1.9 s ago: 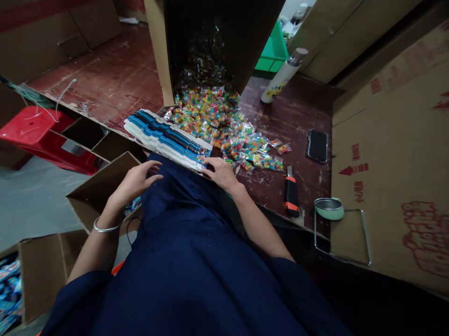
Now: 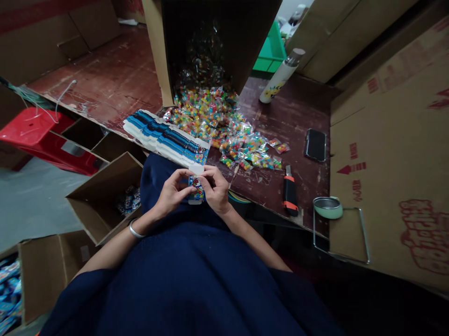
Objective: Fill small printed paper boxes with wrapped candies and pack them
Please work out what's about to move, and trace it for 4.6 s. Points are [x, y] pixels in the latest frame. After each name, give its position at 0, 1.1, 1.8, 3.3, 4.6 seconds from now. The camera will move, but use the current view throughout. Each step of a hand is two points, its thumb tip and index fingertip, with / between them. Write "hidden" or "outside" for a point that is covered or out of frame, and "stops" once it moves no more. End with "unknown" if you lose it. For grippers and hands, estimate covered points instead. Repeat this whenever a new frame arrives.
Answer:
small blue printed paper box: [196, 188] [199, 198] [196, 191] [198, 188] hidden
left hand: [198, 187]/[191, 176] [198, 197]/[190, 186] [198, 194]/[199, 187] [201, 188]/[196, 178] [155, 180]/[154, 169]
right hand: [200, 177]/[201, 177] [220, 168]/[221, 166] [233, 166]/[236, 161] [199, 180]/[201, 181] [200, 171]/[201, 163]

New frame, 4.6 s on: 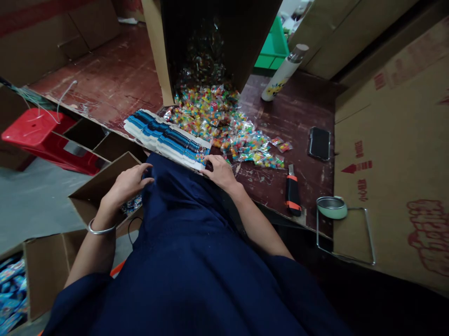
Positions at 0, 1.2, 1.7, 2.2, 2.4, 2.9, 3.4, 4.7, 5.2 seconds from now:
small blue printed paper box: [202, 156] [186, 181] [196, 185] [194, 188] [192, 186] [193, 190] [196, 198] [196, 183] [198, 184]
clear packet of colorful candies: hidden [225, 162] [225, 162] [225, 162] [225, 162] [225, 162] [225, 162] [199, 174] hidden
left hand: [155, 180]/[155, 169] [191, 182]/[191, 181] [196, 186]/[190, 168] [195, 186]/[184, 176] [195, 186]/[184, 176] [196, 189]/[194, 174] [200, 195]/[196, 184] [198, 188]/[196, 180] [201, 189]/[197, 177]
right hand: [200, 171]/[202, 162] [191, 181]/[196, 174] [198, 175]/[199, 168] [196, 176]/[200, 176] [194, 174]/[199, 175] [197, 177]/[200, 180] [201, 185]/[200, 189] [203, 172]/[204, 174] [198, 177]/[196, 184]

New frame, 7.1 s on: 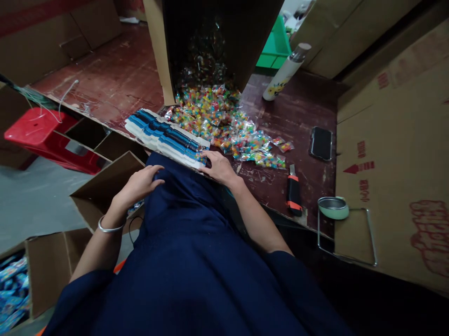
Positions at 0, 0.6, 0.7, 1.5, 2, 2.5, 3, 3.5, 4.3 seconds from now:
small blue printed paper box: [201, 156] [201, 158] [200, 158] [187, 190] [191, 183] [196, 189] [193, 185] [192, 190] [201, 193]
left hand: [163, 181]/[164, 171] [183, 190]/[185, 184] [186, 189]/[186, 185] [191, 196]/[196, 188] [195, 181]/[188, 173] [198, 188]/[193, 175] [193, 188]/[189, 172] [195, 184]/[187, 174] [200, 194]/[197, 195]
right hand: [199, 170]/[198, 159] [202, 172]/[200, 165] [203, 170]/[201, 170] [188, 193]/[197, 185] [197, 177]/[198, 178] [201, 176]/[202, 177] [195, 172]/[201, 175] [193, 183]/[194, 174] [231, 153]/[238, 145]

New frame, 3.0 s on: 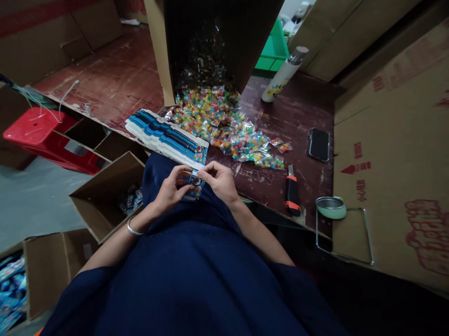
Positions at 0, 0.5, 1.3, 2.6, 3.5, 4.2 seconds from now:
small blue printed paper box: [195, 184] [195, 189] [201, 192] [197, 184] [197, 183] [195, 188]
clear packet of colorful candies: hidden hidden [244, 147] [199, 179] hidden hidden
left hand: [194, 187]/[190, 171] [196, 184]/[188, 173] [201, 193]/[198, 194] [199, 191]/[198, 182] [198, 186]/[194, 169] [199, 186]/[189, 175]
right hand: [196, 171]/[202, 174] [194, 182]/[195, 173] [231, 153]/[239, 146] [202, 181]/[202, 182] [204, 180]/[202, 173] [197, 181]/[199, 180]

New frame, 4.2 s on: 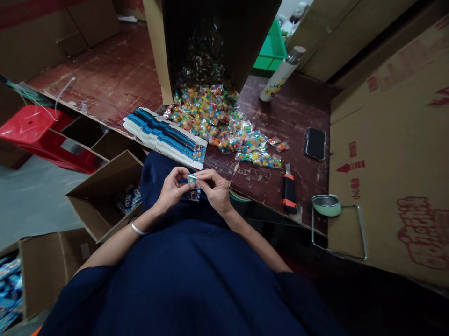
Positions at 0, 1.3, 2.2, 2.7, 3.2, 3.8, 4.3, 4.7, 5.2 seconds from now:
small blue printed paper box: [199, 153] [199, 155] [189, 187] [192, 181] [197, 185] [194, 185] [194, 185] [201, 198] [195, 207]
left hand: [198, 184]/[188, 174] [162, 178]/[163, 172] [190, 194]/[197, 184] [196, 180]/[190, 171] [198, 185]/[194, 170] [196, 184]/[188, 169] [196, 187]/[194, 168] [200, 193]/[191, 184] [194, 211]/[197, 205]
right hand: [196, 180]/[197, 179] [197, 169]/[196, 162] [189, 189]/[192, 178] [196, 175]/[197, 178] [198, 178]/[203, 164] [196, 174]/[199, 174] [197, 169]/[201, 176] [259, 143]/[259, 141] [255, 133]/[254, 135]

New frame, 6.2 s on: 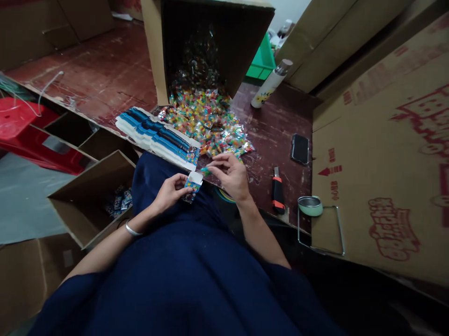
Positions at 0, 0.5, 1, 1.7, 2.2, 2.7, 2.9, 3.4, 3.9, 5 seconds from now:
small blue printed paper box: [192, 155] [192, 155] [192, 155] [192, 155] [192, 155] [186, 162] [180, 174] [186, 190] [188, 184] [191, 190]
left hand: [196, 191]/[191, 183] [196, 186]/[188, 170] [197, 192]/[192, 181] [197, 194]/[196, 177] [148, 181]/[151, 172] [177, 165]/[181, 174] [177, 170]/[186, 173] [192, 195]/[195, 190] [191, 181]/[186, 175] [192, 191]/[186, 176]
right hand: [209, 167]/[211, 161] [198, 181]/[198, 174] [195, 181]/[201, 175] [198, 178]/[200, 184] [192, 173]/[194, 160] [194, 178]/[190, 179] [186, 194]/[183, 189] [189, 187]/[198, 185] [194, 180]/[195, 179] [193, 175]/[197, 179]

